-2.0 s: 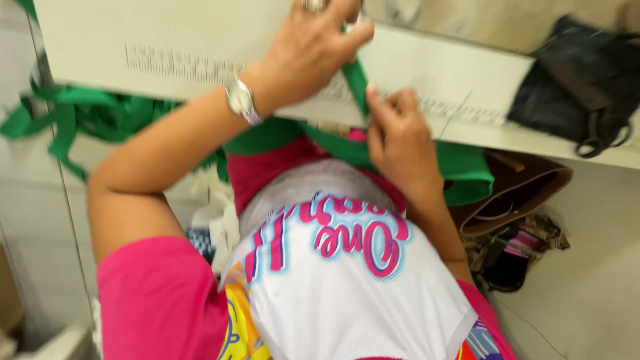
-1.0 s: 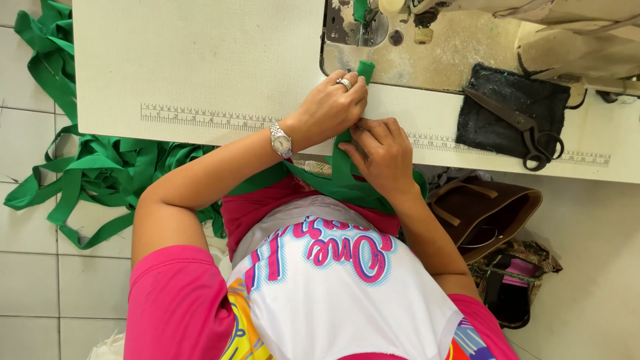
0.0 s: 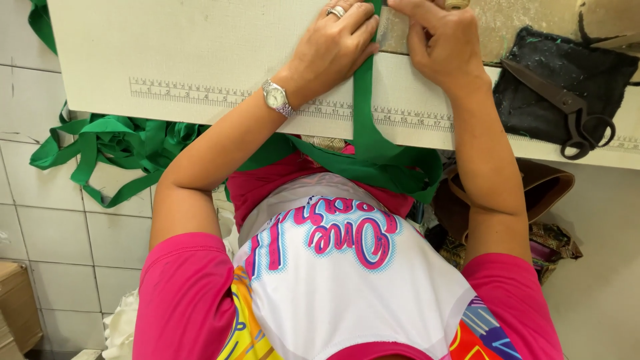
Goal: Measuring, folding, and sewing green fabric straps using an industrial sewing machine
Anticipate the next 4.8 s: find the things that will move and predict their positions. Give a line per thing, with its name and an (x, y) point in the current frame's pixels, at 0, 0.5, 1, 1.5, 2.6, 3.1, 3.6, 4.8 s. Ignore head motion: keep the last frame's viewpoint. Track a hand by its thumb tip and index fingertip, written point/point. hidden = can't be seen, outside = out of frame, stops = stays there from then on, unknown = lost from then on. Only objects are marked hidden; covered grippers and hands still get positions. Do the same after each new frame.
long green fabric strap: (364, 115) (365, 113) (363, 118) (363, 117) (365, 114) (381, 117) (372, 114) (349, 135)
left hand: (380, 42)/(374, 25) (384, 56)/(385, 29) (382, 53)/(386, 26) (383, 56)/(384, 28) (380, 44)/(382, 16) unknown
right hand: (417, 20)/(391, 6) (418, 25)/(392, 6) (422, 27)/(391, 11) (419, 29)/(391, 14) (419, 25)/(397, 17) (439, 22)/(449, 43) (366, 135)/(397, 136) (349, 140)/(352, 138)

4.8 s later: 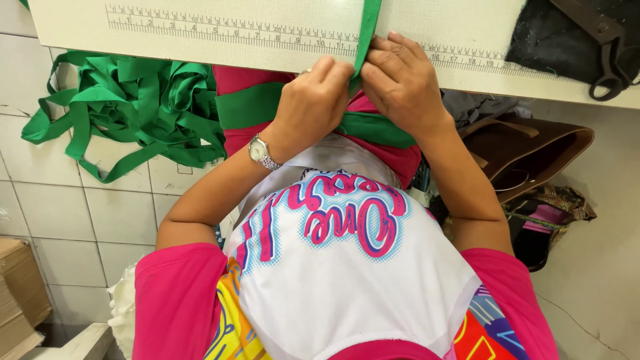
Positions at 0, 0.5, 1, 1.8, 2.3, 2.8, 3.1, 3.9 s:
long green fabric strap: (360, 62) (369, 44) (376, 15) (354, 60) (363, 36) (358, 46) (336, 72) (344, 51)
black tailor's scissors: (603, 34) (603, 34) (603, 34) (603, 34) (603, 34) (603, 34) (603, 34) (523, 38)
left hand: (344, 79)/(348, 75) (345, 72)/(360, 63) (362, 74)/(377, 50) (379, 4)/outside unknown
right hand: (359, 67)/(362, 67) (370, 55)/(373, 67) (371, 58)/(372, 71) outside/(389, 17) outside unknown

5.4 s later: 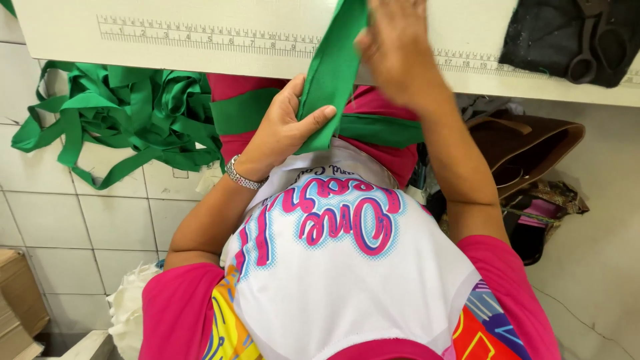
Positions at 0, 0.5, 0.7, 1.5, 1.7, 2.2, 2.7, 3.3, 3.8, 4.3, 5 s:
long green fabric strap: (330, 80) (330, 74) (331, 82) (358, 63) (357, 62) (364, 44) (366, 62) (366, 44) (363, 49) (332, 54) (353, 50)
left hand: (332, 107)/(333, 77) (327, 103)/(334, 89) (337, 112)/(340, 76) (347, 91)/(356, 81) (345, 90)/(355, 81) (348, 80)/(357, 71) (362, 28)/(369, 11) outside outside (337, 69)/(332, 54) (337, 73)/(338, 77)

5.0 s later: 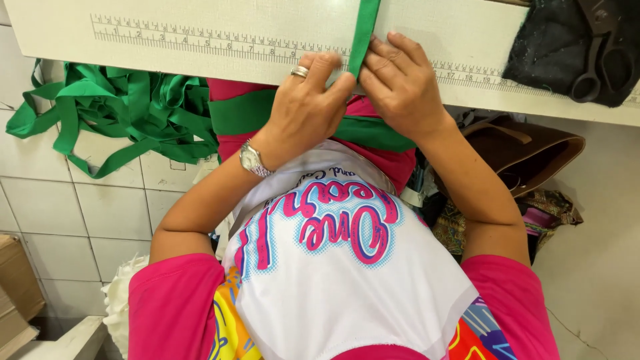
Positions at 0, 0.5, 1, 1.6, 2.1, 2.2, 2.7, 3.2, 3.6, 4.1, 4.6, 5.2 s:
long green fabric strap: (357, 60) (373, 8) (349, 80) (345, 72) (341, 64) (341, 65) (354, 56) (365, 106) (340, 86) (338, 77) (336, 67) (362, 50)
left hand: (340, 83)/(341, 87) (359, 84)/(366, 65) (382, 15)/outside unknown
right hand: (360, 67)/(359, 69) (369, 67)/(368, 79) (386, 2)/(388, 21) unknown

